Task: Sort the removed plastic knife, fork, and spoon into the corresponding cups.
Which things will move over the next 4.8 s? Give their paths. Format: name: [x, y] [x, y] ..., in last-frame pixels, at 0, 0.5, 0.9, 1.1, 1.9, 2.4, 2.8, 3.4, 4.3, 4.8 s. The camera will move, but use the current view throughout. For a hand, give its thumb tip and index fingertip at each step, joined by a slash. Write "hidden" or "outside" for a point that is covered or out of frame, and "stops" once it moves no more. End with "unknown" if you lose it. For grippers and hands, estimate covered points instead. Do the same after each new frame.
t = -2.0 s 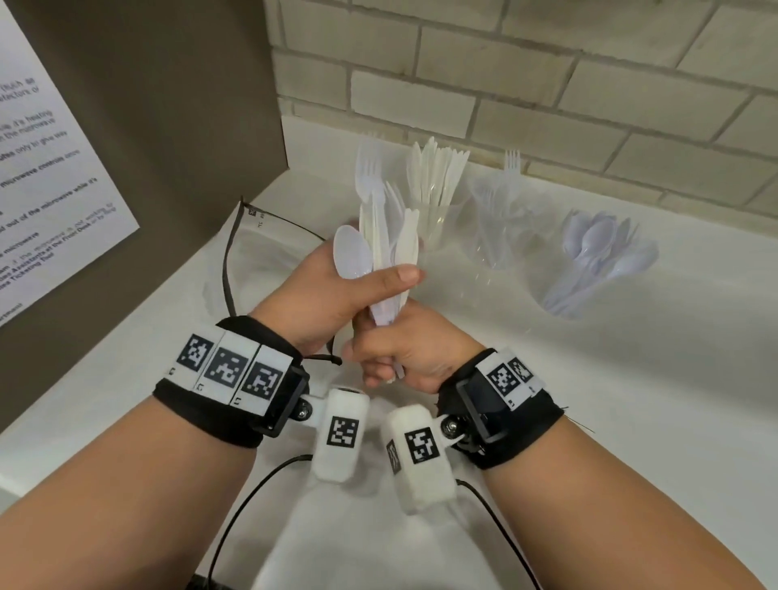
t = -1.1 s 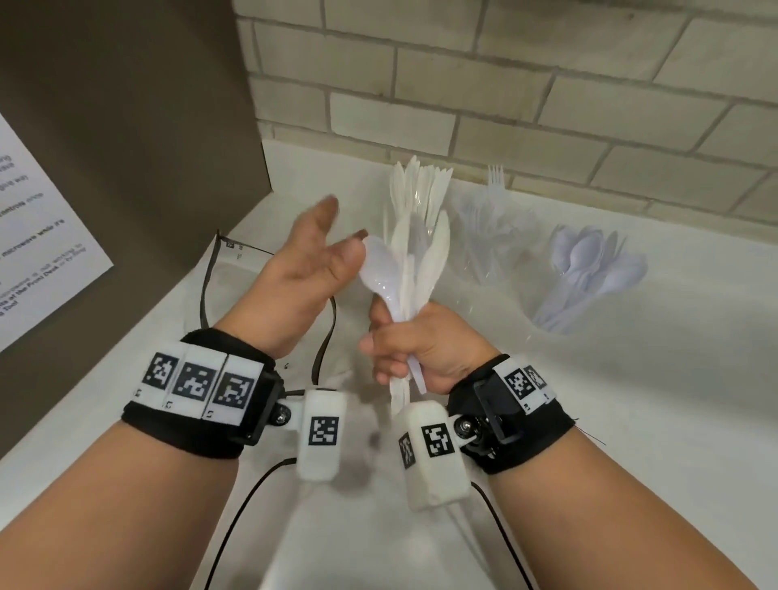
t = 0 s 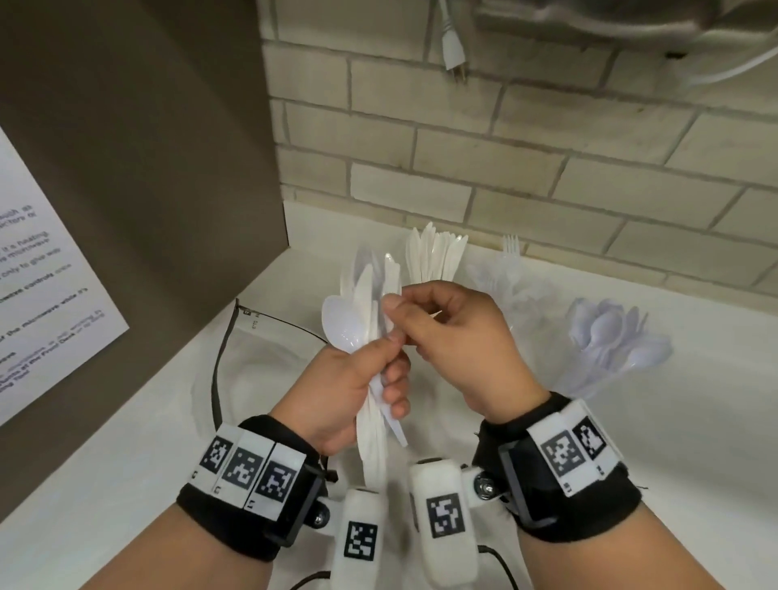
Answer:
white plastic knives: [374, 335] [477, 277] [399, 304] [403, 291] [400, 293] [412, 296] [409, 300] [433, 291] [446, 233] hidden
white plastic forks: [368, 277] [354, 287] [348, 296] [344, 286] [355, 293] [358, 292] [351, 301] [355, 312] [329, 320] [346, 324]
white plastic spoon: [351, 338] [340, 340] hidden hidden hidden hidden hidden hidden [346, 326] [368, 330]
left hand: [405, 332]/[414, 341] [391, 330]/[407, 346] [387, 360]/[405, 335] [399, 348]/[398, 333] [391, 349]/[386, 332] [394, 338]/[397, 318] [413, 359]/[383, 326] [418, 373]/[390, 345] [348, 338]/[369, 357] [363, 341]/[386, 358]
right hand: [391, 298]/[393, 300] [498, 230]/[489, 239] [356, 319]/[379, 321] [378, 295]/[387, 309] [370, 292]/[384, 314] [358, 307]/[381, 325] [380, 312]/[383, 327] [389, 292]/[398, 288] [417, 229]/[429, 225] [425, 209]/[440, 185]

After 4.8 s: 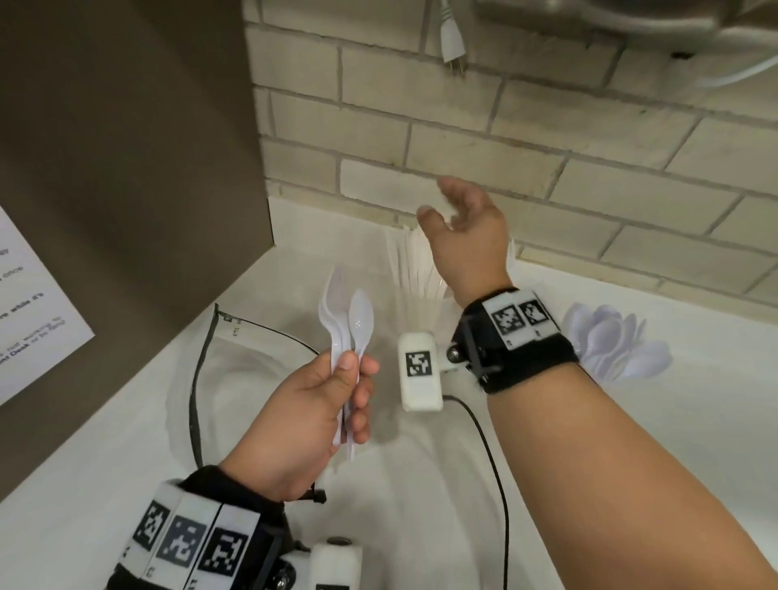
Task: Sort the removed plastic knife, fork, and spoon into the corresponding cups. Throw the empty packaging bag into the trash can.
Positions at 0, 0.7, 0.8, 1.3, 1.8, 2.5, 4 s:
white plastic forks: [336, 335] [400, 350] [401, 358] [572, 239] hidden hidden hidden
white plastic spoon: [360, 341] [419, 373] [423, 379] [408, 368] [415, 367] [641, 325] hidden
translucent zipper bag: [247, 383] [247, 383] [247, 383] [247, 383] [247, 383] [247, 383] [395, 365]
left hand: [354, 353]/[379, 371] [395, 383]/[413, 402] [402, 387]/[417, 408] [390, 392]/[406, 400] [400, 392]/[414, 402] [438, 421]/[442, 415] [313, 403]/[323, 330]
right hand: [421, 210]/[436, 185] [411, 323]/[395, 313] [410, 327]/[396, 320] [612, 210]/[584, 195] [518, 273]/[510, 263] [671, 295]/[646, 279] [506, 409]/[487, 352]

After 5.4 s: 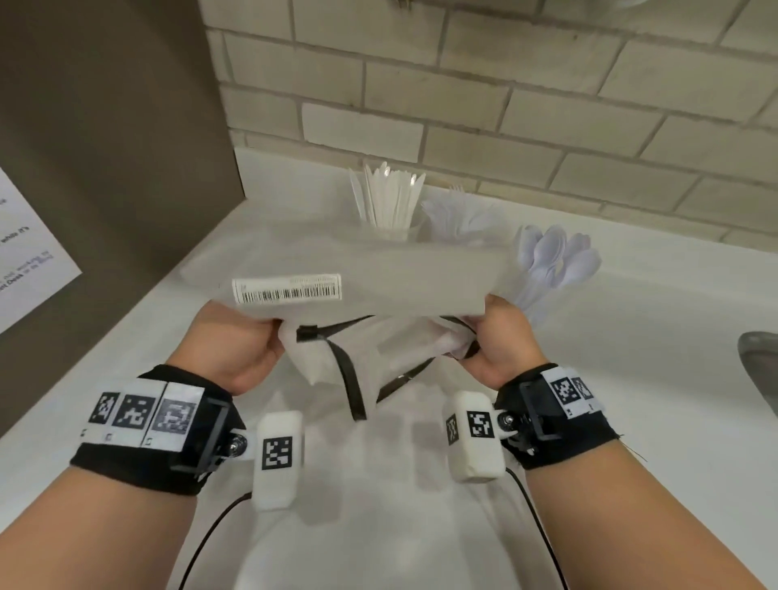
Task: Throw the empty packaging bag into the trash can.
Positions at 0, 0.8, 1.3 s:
translucent zipper bag: [365, 298] [395, 357] [391, 299]
left hand: [289, 305]/[298, 287] [400, 374]/[394, 305] [366, 301]/[376, 277]
right hand: [446, 301]/[432, 294] [416, 317]/[405, 264] [399, 313]/[403, 272]

